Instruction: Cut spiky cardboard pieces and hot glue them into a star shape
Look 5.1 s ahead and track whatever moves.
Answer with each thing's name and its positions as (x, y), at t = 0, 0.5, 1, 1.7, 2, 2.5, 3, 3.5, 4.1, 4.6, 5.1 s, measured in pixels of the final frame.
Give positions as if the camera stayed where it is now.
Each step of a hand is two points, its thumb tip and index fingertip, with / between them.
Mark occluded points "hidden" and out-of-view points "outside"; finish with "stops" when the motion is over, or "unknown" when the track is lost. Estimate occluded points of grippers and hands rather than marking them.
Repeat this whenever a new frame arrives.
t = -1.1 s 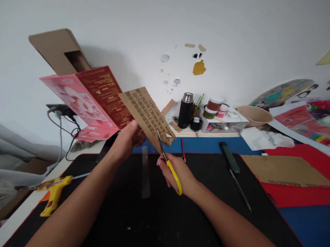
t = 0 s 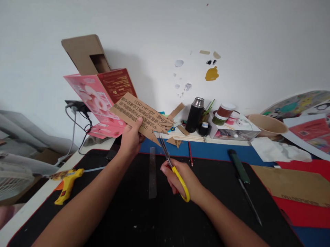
spiky printed cardboard piece: (140, 117) (144, 116) (146, 117) (151, 123) (150, 122) (150, 122) (150, 122) (148, 123) (146, 122) (146, 122) (151, 125)
yellow and red handled scissors: (172, 167) (171, 170) (171, 170) (170, 172) (169, 172) (170, 172) (170, 171) (167, 173) (166, 176) (168, 173) (170, 169)
left hand: (144, 116)/(140, 123) (149, 120)/(145, 123) (150, 121)/(147, 122) (152, 122)/(152, 121) (150, 121)/(151, 123) (150, 122)/(151, 121) (150, 121)/(152, 122) (147, 122)/(149, 122) (144, 120)/(145, 124) (145, 121)/(143, 126) (152, 124)/(152, 126)
right hand: (161, 167)/(162, 173) (159, 170)/(162, 175) (159, 169)/(162, 175) (160, 173)/(162, 176) (158, 173)/(161, 177) (157, 173)/(161, 176) (158, 172)/(161, 176) (153, 177)/(158, 177) (161, 191)/(151, 176) (156, 174)/(155, 176) (159, 168)/(157, 171)

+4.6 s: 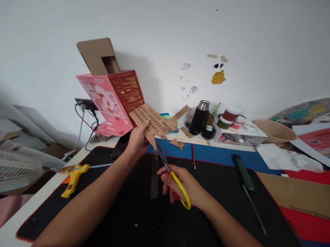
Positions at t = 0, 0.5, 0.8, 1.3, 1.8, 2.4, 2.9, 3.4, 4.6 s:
spiky printed cardboard piece: (151, 122) (156, 125) (156, 125) (156, 127) (156, 128) (157, 129) (143, 117) (146, 120) (156, 126)
left hand: (150, 121)/(148, 126) (157, 125)/(157, 126) (159, 126)/(158, 127) (159, 128)/(159, 129) (158, 131)/(159, 130) (159, 130)/(160, 129) (143, 116)/(142, 115) (146, 118)/(147, 117) (155, 124)/(156, 124)
right hand: (159, 173)/(157, 176) (162, 168)/(160, 172) (163, 167)/(160, 171) (163, 167)/(161, 172) (161, 168)/(164, 174) (158, 168)/(163, 173) (155, 174)/(161, 179) (159, 179)/(159, 181) (161, 174)/(157, 177)

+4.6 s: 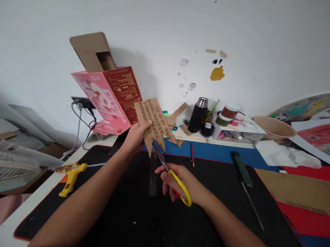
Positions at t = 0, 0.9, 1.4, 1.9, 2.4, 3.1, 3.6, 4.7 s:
spiky printed cardboard piece: (154, 123) (158, 127) (160, 128) (158, 128) (159, 129) (158, 128) (147, 120) (149, 123)
left hand: (153, 121)/(154, 121) (162, 127)/(163, 126) (163, 129)/(164, 129) (162, 128)/(163, 128) (162, 130)/(163, 129) (160, 127)/(160, 127) (149, 121)/(149, 120) (152, 124)/(152, 122)
right hand: (159, 172)/(155, 175) (160, 168)/(156, 173) (160, 168)/(156, 174) (161, 167)/(157, 173) (161, 165)/(156, 173) stops

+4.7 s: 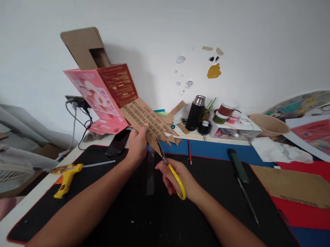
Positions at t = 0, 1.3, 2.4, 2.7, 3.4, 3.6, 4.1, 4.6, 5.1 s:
spiky printed cardboard piece: (146, 121) (147, 125) (140, 118) (140, 118) (150, 123) (152, 125) (157, 129) stops
yellow and red handled scissors: (168, 165) (167, 165) (163, 172) (165, 172) (166, 171) (166, 170) stops
left hand: (149, 123)/(149, 120) (145, 123)/(145, 123) (139, 118)/(139, 115) (139, 117)/(139, 114) (149, 122)/(149, 120) (152, 124)/(153, 123) (159, 129)/(160, 128) stops
right hand: (158, 163)/(156, 170) (152, 165)/(159, 171) (155, 182)/(151, 175) (159, 181)/(151, 173) (155, 171)/(153, 175) (155, 170)/(153, 174) (156, 168)/(153, 173) (156, 167)/(153, 173) (158, 166)/(154, 172)

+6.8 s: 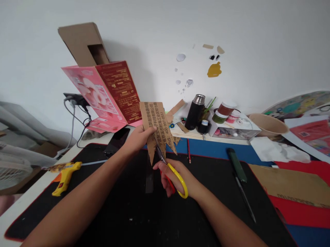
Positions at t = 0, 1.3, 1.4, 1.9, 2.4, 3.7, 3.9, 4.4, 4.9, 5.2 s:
spiky printed cardboard piece: (156, 128) (144, 119) (143, 118) (145, 119) (151, 123) (144, 120) (144, 120) (149, 123) stops
left hand: (159, 128)/(161, 128) (144, 119)/(145, 117) (144, 119)/(144, 117) (148, 120)/(148, 119) (153, 123)/(153, 122) (146, 121)/(146, 120) (146, 121)/(146, 120) (151, 123)/(151, 122) stops

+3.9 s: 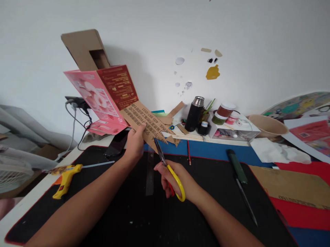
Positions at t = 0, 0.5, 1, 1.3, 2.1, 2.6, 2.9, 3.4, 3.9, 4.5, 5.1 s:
spiky printed cardboard piece: (144, 122) (149, 125) (151, 126) (149, 124) (151, 125) (141, 121) stops
left hand: (146, 123)/(146, 122) (151, 125)/(152, 124) (152, 127)/(152, 126) (151, 126)/(152, 125) (152, 127)/(153, 126) (144, 122)/(144, 121) (143, 122)/(143, 122) (144, 123)/(144, 123) (144, 123)/(144, 122) (143, 121)/(142, 117) (145, 121)/(145, 119)
right hand: (158, 164)/(155, 170) (157, 163)/(155, 171) (159, 162)/(156, 170) (158, 162)/(156, 171) (154, 165)/(157, 170) (152, 168)/(156, 174) stops

